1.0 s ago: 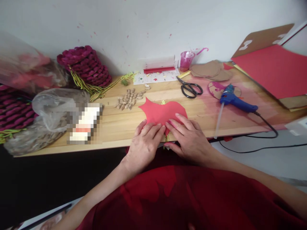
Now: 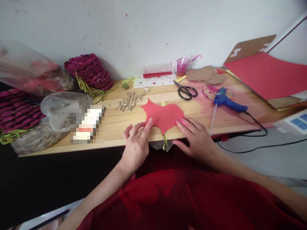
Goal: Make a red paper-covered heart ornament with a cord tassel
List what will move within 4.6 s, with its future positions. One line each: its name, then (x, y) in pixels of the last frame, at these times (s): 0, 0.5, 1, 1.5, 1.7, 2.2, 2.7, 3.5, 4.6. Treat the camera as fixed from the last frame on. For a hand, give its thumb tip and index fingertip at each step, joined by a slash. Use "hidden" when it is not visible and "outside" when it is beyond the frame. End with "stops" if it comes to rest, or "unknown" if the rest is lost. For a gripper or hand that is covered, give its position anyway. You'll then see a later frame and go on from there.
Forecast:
left hand: (143, 137)/(154, 119) (156, 135)/(166, 119) (162, 137)/(171, 123) (153, 137)/(164, 122) (150, 137)/(156, 120) (159, 139)/(162, 124) (157, 140)/(162, 124) (157, 143)/(166, 127) (160, 146)/(164, 126)
right hand: (173, 141)/(174, 122) (163, 142)/(164, 123) (170, 140)/(171, 124) (171, 140)/(170, 123) (171, 142)/(171, 123) (163, 145)/(162, 125) (168, 143)/(165, 127) (172, 140)/(168, 124) (172, 142)/(171, 123)

